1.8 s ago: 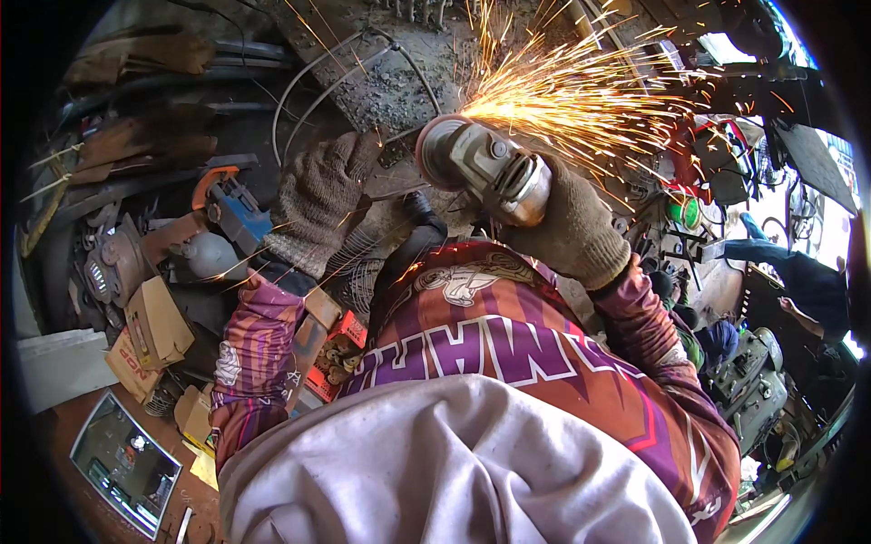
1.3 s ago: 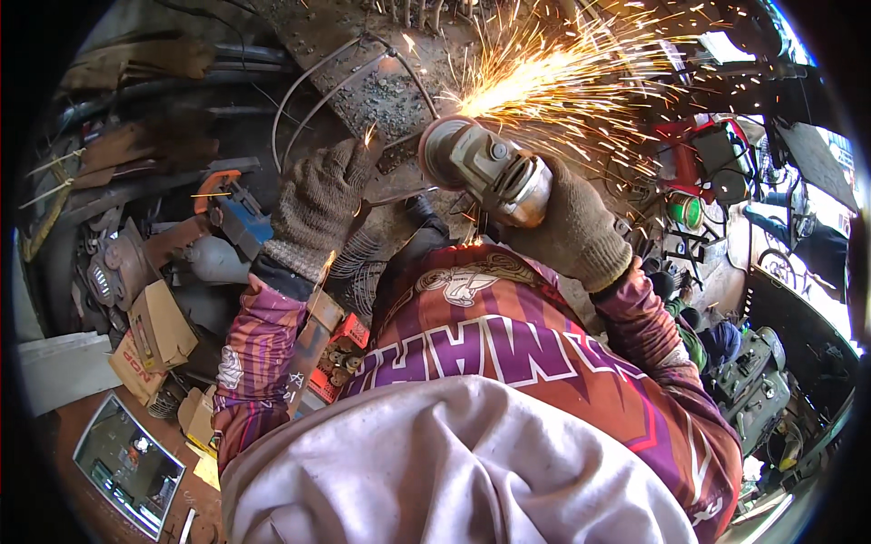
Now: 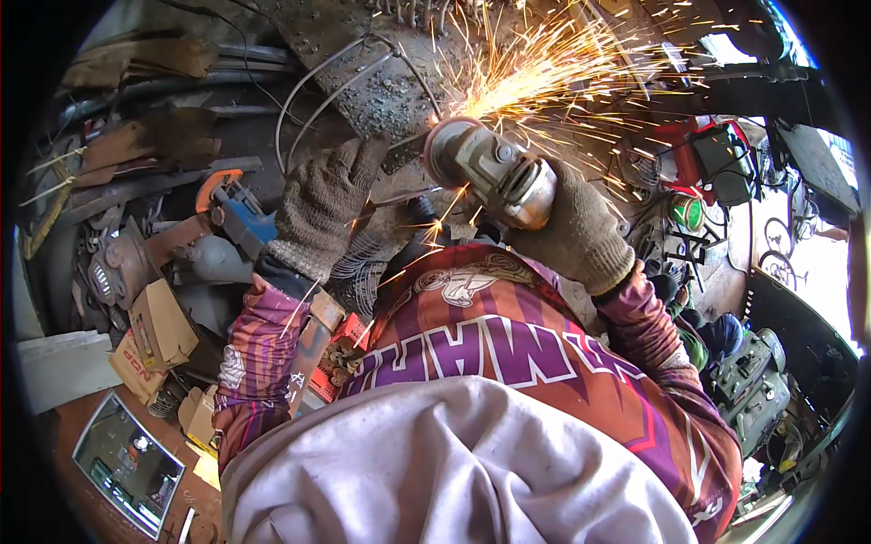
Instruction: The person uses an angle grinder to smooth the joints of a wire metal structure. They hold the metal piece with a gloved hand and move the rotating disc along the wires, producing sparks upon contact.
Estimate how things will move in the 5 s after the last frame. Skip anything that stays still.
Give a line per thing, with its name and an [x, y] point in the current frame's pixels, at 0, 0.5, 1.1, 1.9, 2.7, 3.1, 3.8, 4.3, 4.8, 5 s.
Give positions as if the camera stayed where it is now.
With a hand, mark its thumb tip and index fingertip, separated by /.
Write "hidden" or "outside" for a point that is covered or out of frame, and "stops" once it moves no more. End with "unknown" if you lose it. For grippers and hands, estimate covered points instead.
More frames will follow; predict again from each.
angle grinder: [499, 171] [508, 180] [498, 178] [479, 162] [486, 154] [489, 149] [493, 140] [480, 159] [476, 160] [497, 172]
welded metal wire frame: [362, 118] [364, 118] [363, 115] [343, 111] [340, 106] [338, 104] [341, 99] [347, 107] [349, 120] [353, 126]
left hand: [358, 197]/[372, 139] [360, 197]/[372, 140] [367, 194]/[373, 142] [379, 182]/[359, 142] [369, 169]/[360, 143] [367, 160]/[364, 140] [383, 154]/[369, 138] [383, 177]/[368, 145] [382, 191]/[366, 144] [374, 203]/[359, 149]
right hand: [500, 233]/[526, 162] [514, 240]/[533, 175] [509, 236]/[525, 170] [497, 227]/[509, 147] [507, 224]/[501, 154] [521, 225]/[497, 147] [528, 219]/[500, 146] [503, 224]/[510, 144] [494, 223]/[507, 142] [511, 231]/[529, 154]

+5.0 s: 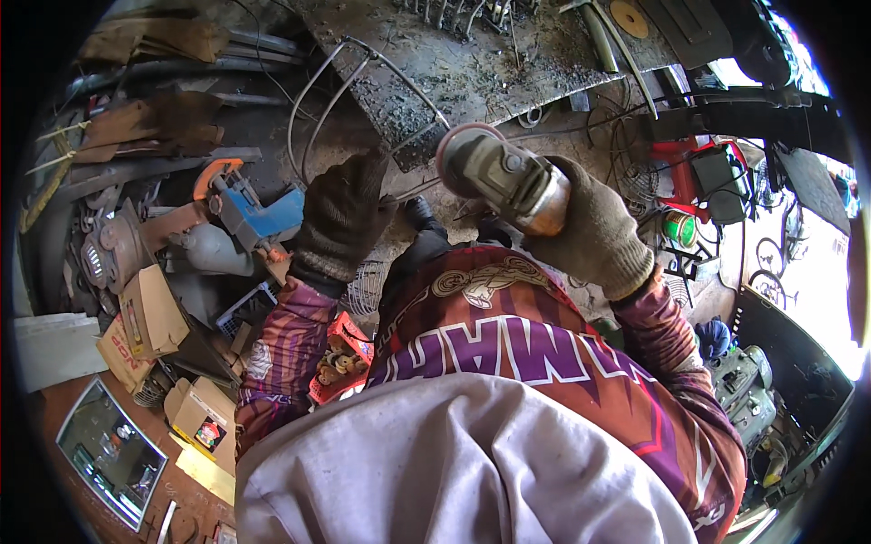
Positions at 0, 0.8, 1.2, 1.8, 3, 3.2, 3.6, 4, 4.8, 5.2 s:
angle grinder: [510, 178] [551, 177] [526, 180] [504, 168] [517, 166] [514, 166] [514, 161] [516, 162] [497, 168] [526, 168]
welded metal wire frame: [369, 122] [375, 148] [364, 160] [350, 164] [354, 151] [348, 156] [348, 154] stops
left hand: [383, 201]/[375, 146] [394, 189]/[395, 126] [390, 147]/[395, 126] [389, 155]/[406, 125] [392, 162]/[411, 132] [389, 165]/[408, 133] [392, 165]/[411, 133] [391, 165]/[411, 133] [388, 167]/[410, 133] [383, 172]/[405, 140]
right hand: [521, 236]/[541, 163] [550, 237]/[569, 182] [535, 237]/[550, 175] [531, 231]/[526, 158] [557, 227]/[535, 145] [554, 224]/[534, 143] [552, 218]/[531, 143] [563, 216]/[538, 134] [520, 230]/[516, 149] [563, 229]/[553, 154]

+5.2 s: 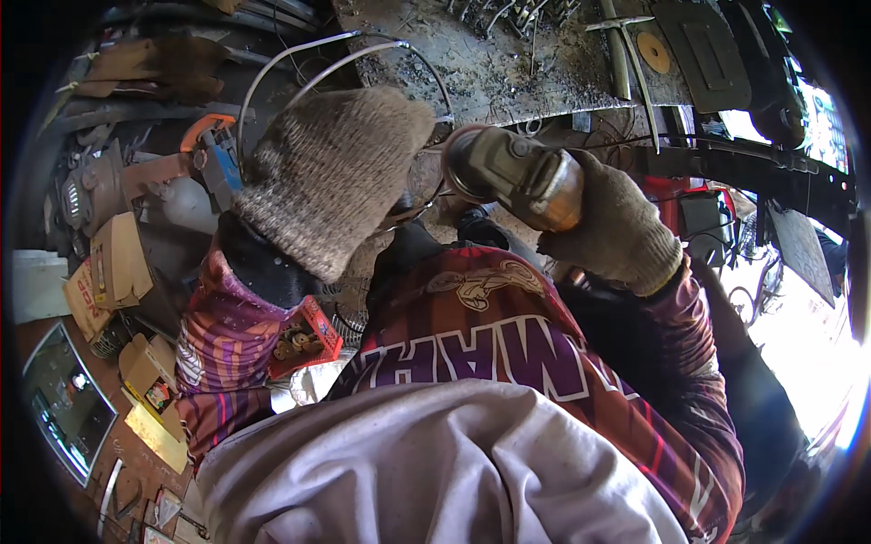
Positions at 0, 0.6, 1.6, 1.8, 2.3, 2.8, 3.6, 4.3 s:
angle grinder: [520, 173] [547, 178] [564, 184] [569, 187] [556, 194] [509, 199] [490, 200] [493, 198]
welded metal wire frame: [348, 125] [364, 123] [360, 112] [335, 116] [350, 151] [360, 141] [374, 137] [376, 135]
left hand: [374, 150]/[402, 121] [371, 143]/[344, 69] [316, 129]/[288, 118] [297, 133]/[279, 125] [331, 192]/[254, 111] [348, 189]/[262, 101] [346, 189]/[294, 109] [350, 189]/[285, 104]
right hand: [545, 241]/[550, 164] [550, 244]/[564, 179] [559, 249]/[571, 192] [563, 252]/[574, 193] [556, 255]/[560, 193] [517, 266]/[526, 194] [494, 268]/[502, 185] [500, 264]/[511, 183]

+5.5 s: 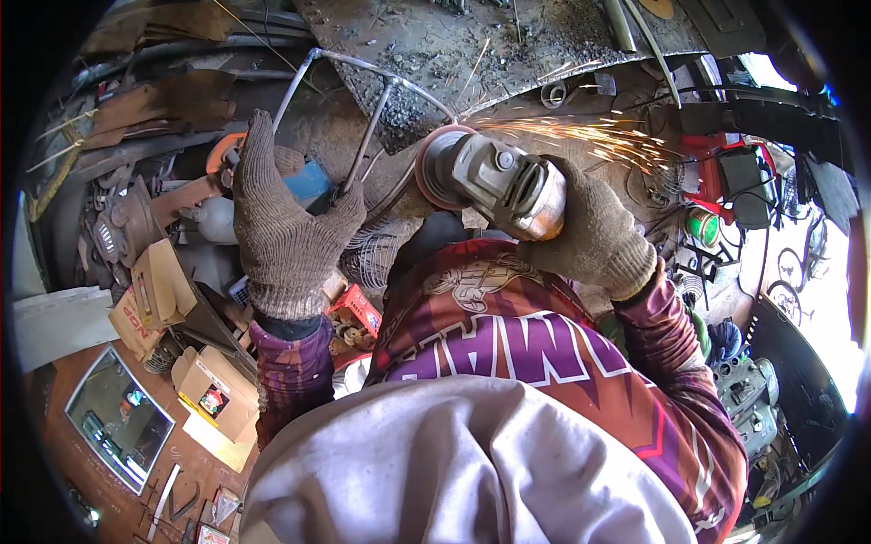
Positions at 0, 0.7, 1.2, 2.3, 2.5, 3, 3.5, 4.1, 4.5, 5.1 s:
welded metal wire frame: [362, 133] [363, 130] [362, 131] [369, 127] [384, 126] [384, 124] [374, 120] [377, 125] [353, 134] [337, 152]
left hand: [351, 188]/[270, 117] [349, 188]/[273, 112] [349, 186]/[275, 111] [353, 187]/[275, 106] [364, 192]/[287, 102] [363, 190]/[290, 101] [360, 188]/[281, 99] [362, 192]/[281, 107] [347, 198]/[254, 123] [332, 198]/[246, 136]

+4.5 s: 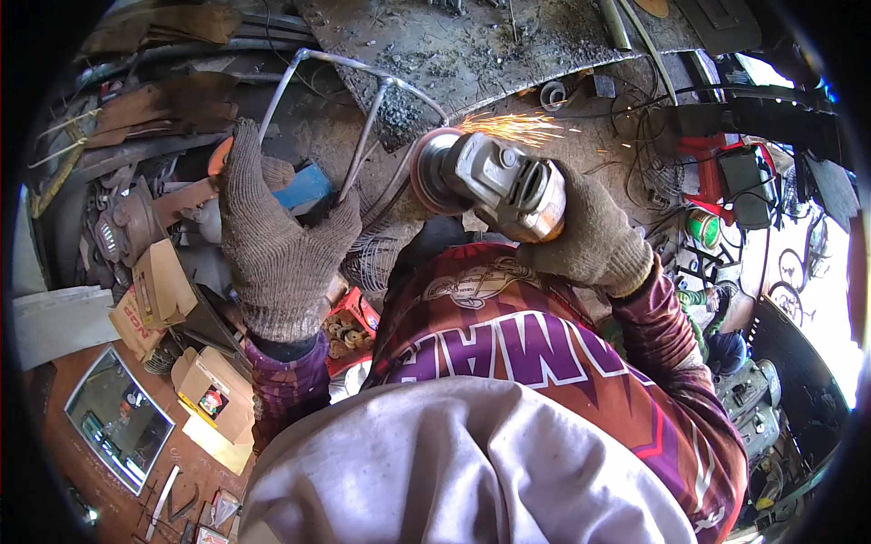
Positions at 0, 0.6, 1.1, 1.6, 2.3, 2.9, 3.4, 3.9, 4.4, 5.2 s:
welded metal wire frame: [351, 137] [336, 155] [333, 154] [329, 156] [338, 148] [353, 140] [346, 140] [319, 163] [313, 172] [303, 175]
left hand: [346, 200]/[254, 127] [331, 200]/[247, 139] [322, 199]/[249, 141] [313, 196]/[249, 142] [332, 217]/[233, 148] [345, 214]/[244, 137] [339, 212]/[243, 133] [311, 208]/[223, 156] [304, 208]/[223, 161] [274, 212]/[218, 161]
right hand: [520, 258]/[516, 167] [517, 262]/[514, 166] [516, 267]/[514, 174] [517, 267]/[516, 170] [510, 264]/[506, 170] [502, 260]/[501, 162] [512, 260]/[508, 168] [512, 268]/[510, 173] [508, 271]/[502, 168] [530, 267]/[529, 170]

